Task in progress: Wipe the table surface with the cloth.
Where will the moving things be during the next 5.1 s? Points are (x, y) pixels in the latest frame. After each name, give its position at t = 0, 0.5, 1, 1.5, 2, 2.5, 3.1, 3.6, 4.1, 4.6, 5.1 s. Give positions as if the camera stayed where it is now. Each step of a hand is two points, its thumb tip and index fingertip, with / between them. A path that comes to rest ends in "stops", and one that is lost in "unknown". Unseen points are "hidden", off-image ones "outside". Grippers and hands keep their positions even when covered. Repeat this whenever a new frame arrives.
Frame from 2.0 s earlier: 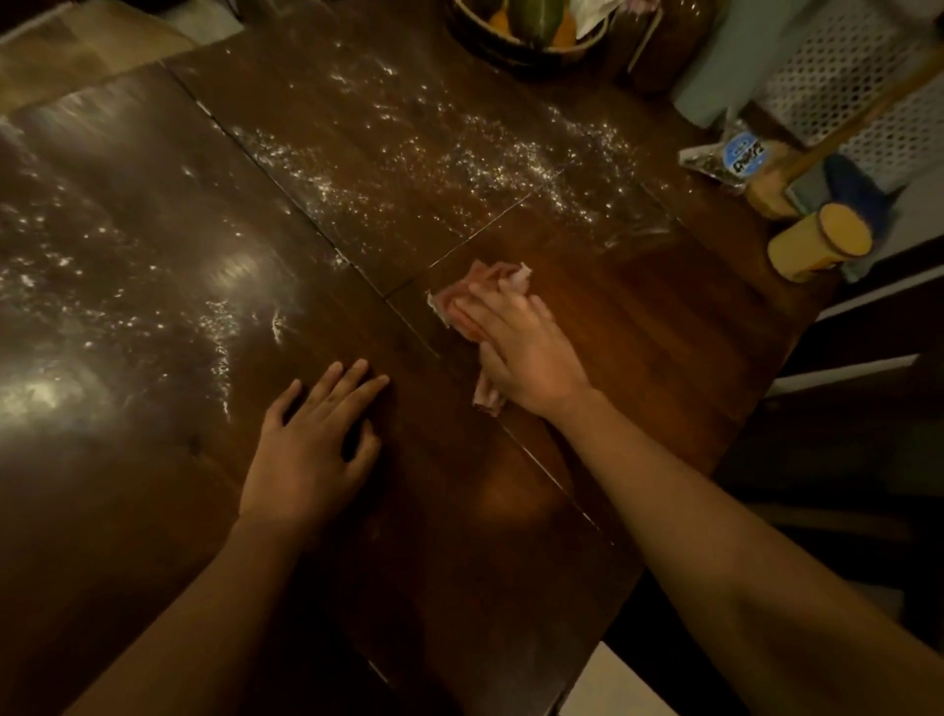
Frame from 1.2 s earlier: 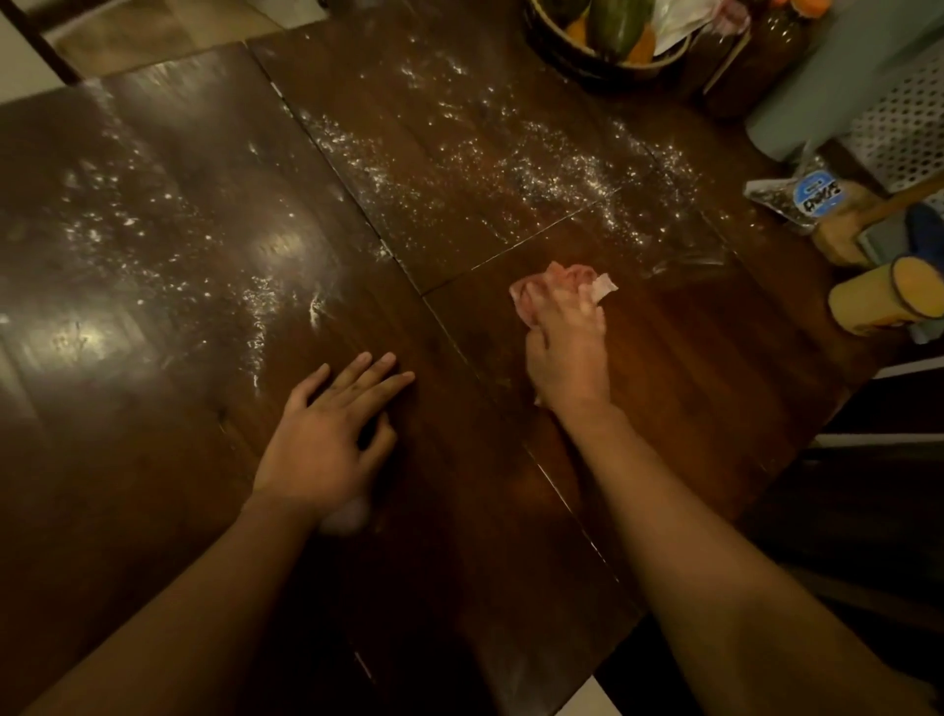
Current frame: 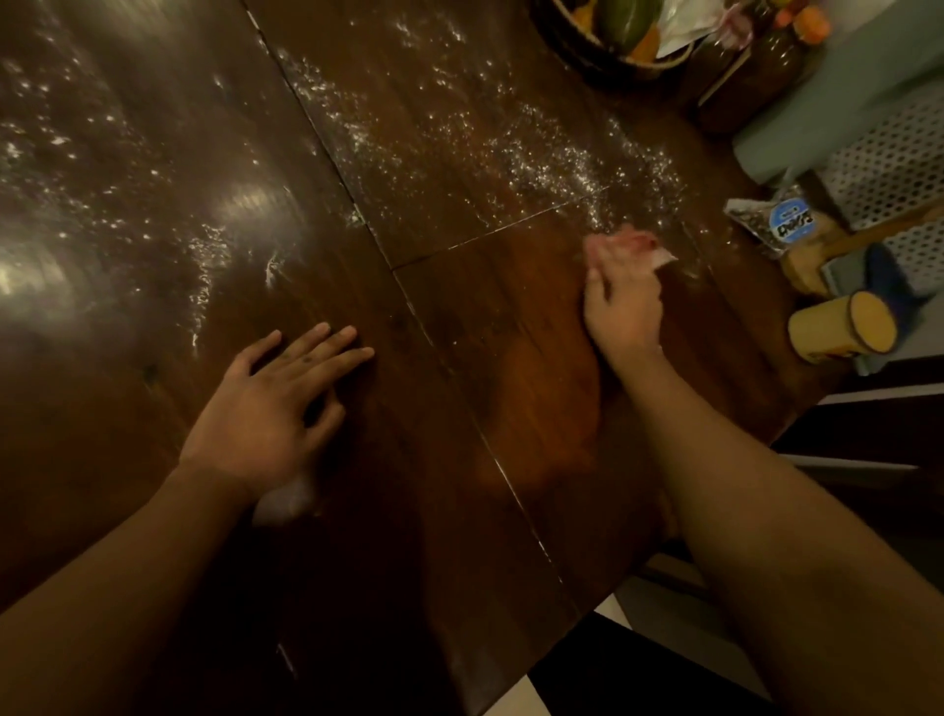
pink cloth with white tag: (625, 254) (652, 259) (515, 335) (412, 442) (301, 593) outside outside outside outside (68, 651) outside
left hand: (337, 399)/(365, 346) (340, 399)/(368, 350) (321, 388)/(355, 336) (88, 561)/(136, 495) outside outside outside outside outside outside outside
right hand: (591, 272)/(590, 243) (622, 270)/(624, 241) (506, 362)/(481, 333) (429, 484)/(380, 466) (337, 625)/(260, 636) outside outside outside outside (33, 707)/(8, 641) outside

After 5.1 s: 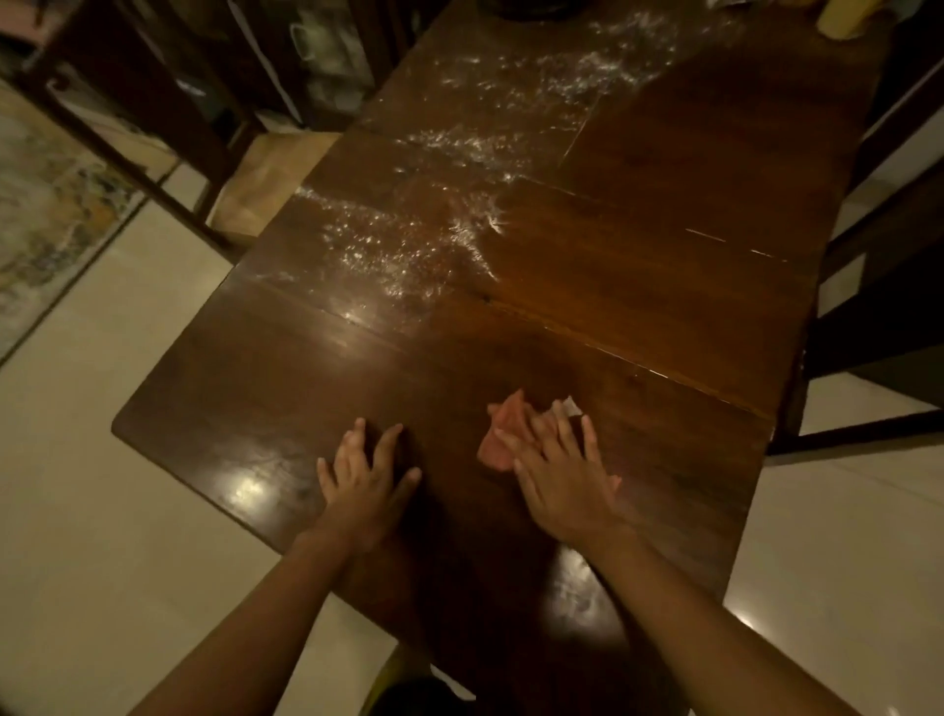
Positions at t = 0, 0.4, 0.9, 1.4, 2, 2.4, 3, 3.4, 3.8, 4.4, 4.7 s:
pink cloth with white tag: (528, 437) (546, 434) (484, 342) (466, 379) (486, 379) (463, 366) (420, 358) (350, 356) (346, 324) (290, 365) (326, 359)
left hand: (414, 467)/(398, 423) (402, 428)/(387, 380) (311, 390)/(320, 348) (272, 360)/(284, 324) (273, 354)/(290, 332) (272, 352)/(285, 333) (258, 333)/(271, 315) (251, 324)/(258, 306) (249, 324)/(259, 306) (213, 327)/(230, 305) (210, 329)/(222, 299)
right hand: (520, 464)/(503, 427) (538, 433)/(556, 385) (463, 361)/(470, 323) (504, 359)/(501, 334) (452, 367)/(489, 339) (427, 355)/(464, 326) (382, 360)/(413, 325) (325, 374)/(323, 343) (314, 323)/(332, 295) (251, 375)/(264, 349) (300, 371)/(314, 341)

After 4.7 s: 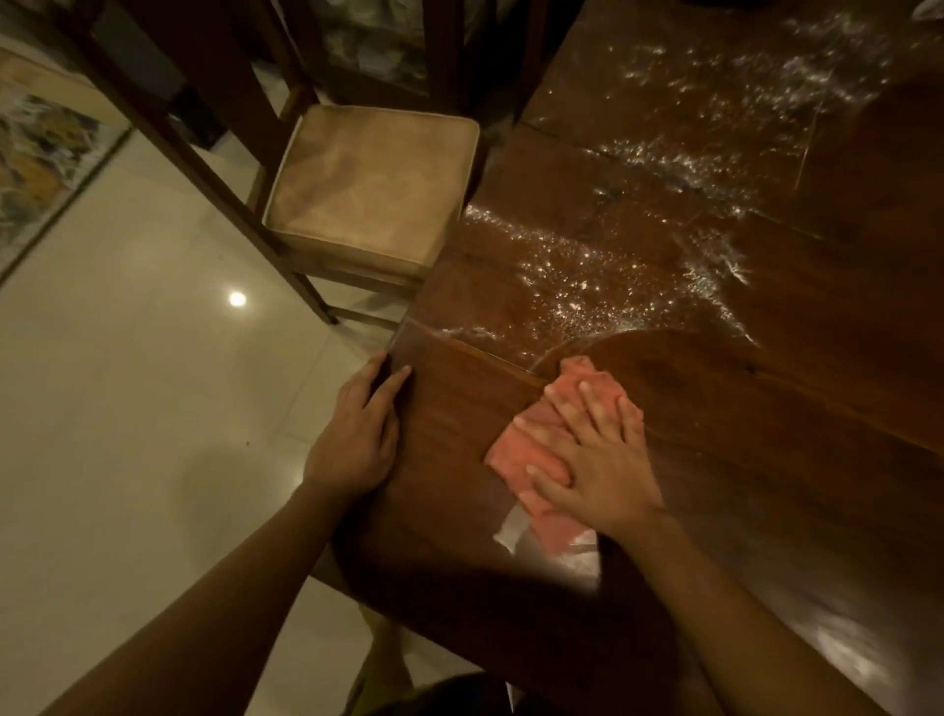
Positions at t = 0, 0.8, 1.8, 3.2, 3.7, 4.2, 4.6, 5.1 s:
pink cloth with white tag: (561, 449) (422, 458) (493, 365) (587, 349) (579, 339) (547, 283) (528, 338) (606, 344)
left hand: (397, 409)/(403, 366) (375, 392)/(386, 343) (406, 376)/(401, 327) (436, 322)/(437, 275) (452, 263)/(472, 216) (449, 264)/(462, 226) (452, 282)/(484, 239) (505, 328)/(532, 304)
right hand: (532, 466)/(528, 419) (371, 458)/(399, 406) (426, 363)/(457, 326) (560, 341)/(576, 301) (554, 340)/(567, 305) (527, 279)/(536, 247) (513, 359)/(513, 314) (588, 360)/(584, 318)

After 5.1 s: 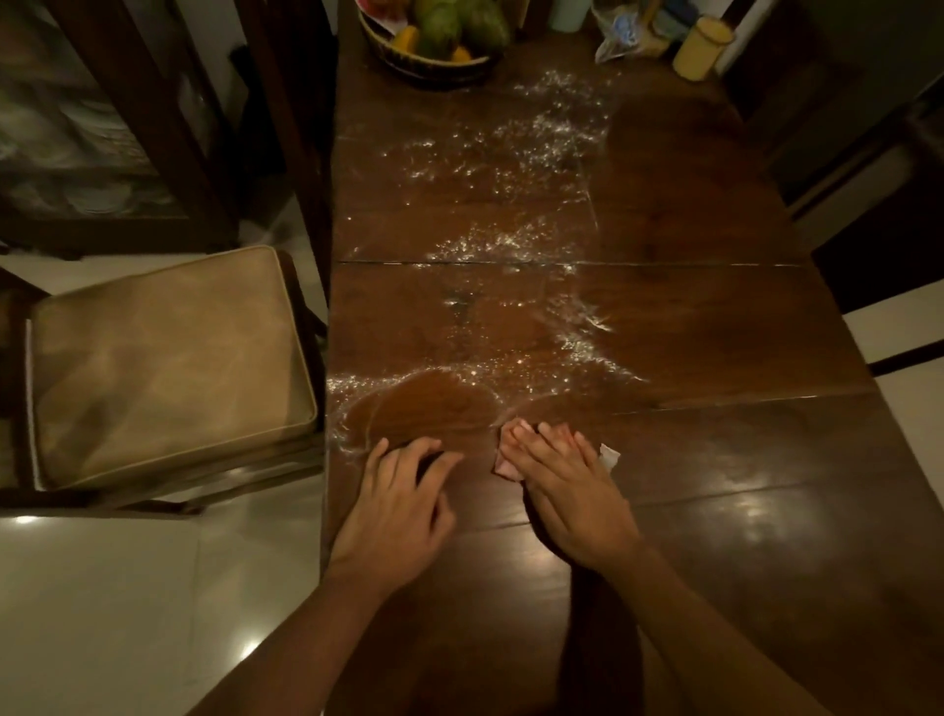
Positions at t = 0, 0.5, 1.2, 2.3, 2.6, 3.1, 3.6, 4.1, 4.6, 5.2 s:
pink cloth with white tag: (543, 458) (583, 458) (616, 355) (624, 444) (506, 511) (387, 444) (343, 438) (340, 452) (363, 453) (532, 390)
left hand: (442, 499)/(453, 454) (443, 495)/(455, 454) (442, 492)/(455, 452) (428, 484)/(440, 441) (426, 486)/(437, 444) (307, 514)/(337, 464) (236, 490)/(263, 444) (299, 352)/(319, 317) (366, 312)/(388, 289) (421, 319)/(441, 307)
right hand: (536, 482)/(510, 441) (579, 481)/(548, 449) (606, 361)/(595, 324) (612, 458)/(603, 414) (506, 542)/(480, 486) (366, 461)/(370, 411) (333, 464)/(321, 416) (321, 474)/(306, 428) (361, 477)/(334, 432) (510, 402)/(526, 360)

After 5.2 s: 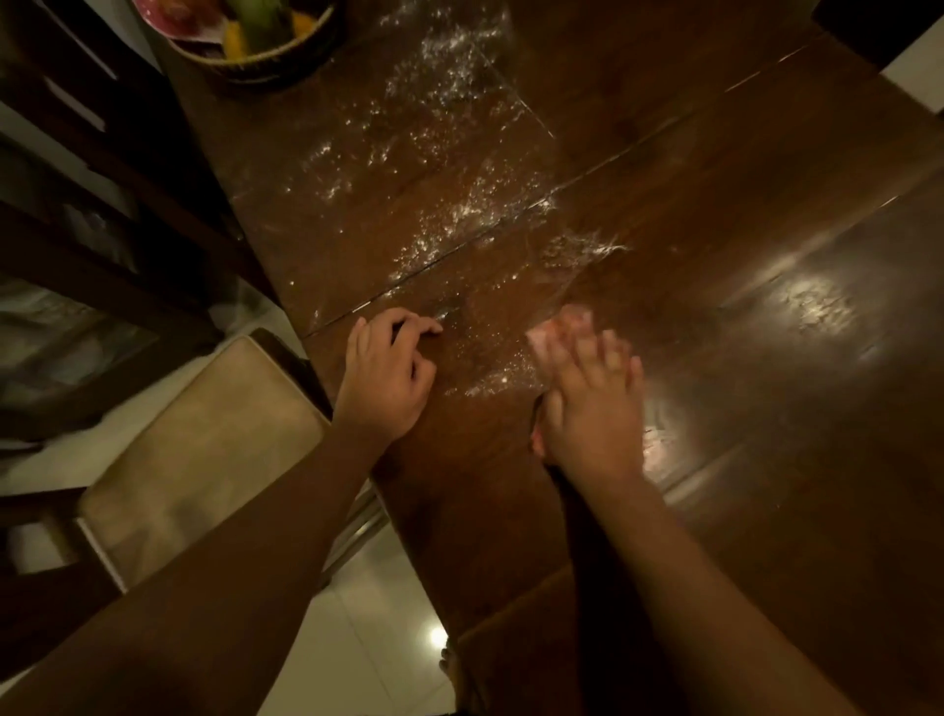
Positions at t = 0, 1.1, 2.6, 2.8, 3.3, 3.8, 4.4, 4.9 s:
pink cloth with white tag: (572, 366) (484, 401) (632, 224) (524, 216) (564, 194) (594, 189) (487, 200) (457, 181)
right hand: (557, 392)/(550, 335) (482, 439)/(449, 390) (624, 236)/(622, 190) (516, 241)/(497, 206) (553, 215)/(543, 170) (589, 196)/(577, 167) (483, 226)/(459, 192) (453, 210)/(429, 174)

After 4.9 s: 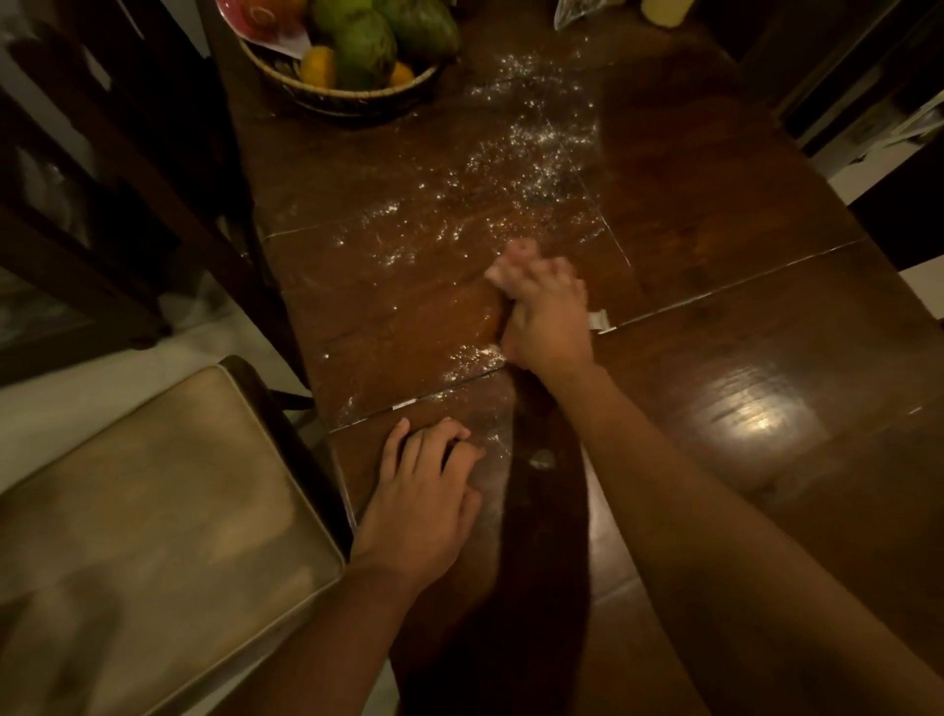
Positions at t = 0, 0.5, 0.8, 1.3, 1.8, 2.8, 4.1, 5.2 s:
pink cloth with white tag: (528, 285) (562, 353) (594, 438) (574, 467) (485, 466) (342, 418) (411, 377) (454, 384)
left hand: (467, 485)/(477, 455) (465, 480)/(476, 451) (462, 475)/(470, 465) (444, 575)/(430, 501) (409, 625)/(375, 532) (413, 619)/(379, 514) (409, 627)/(369, 504) (407, 628)/(363, 504)
right hand: (517, 313)/(498, 268) (556, 384)/(527, 333) (594, 459)/(560, 422) (577, 481)/(541, 436) (487, 492)/(445, 449) (352, 449)/(290, 432) (419, 414)/(378, 368) (463, 413)/(424, 362)

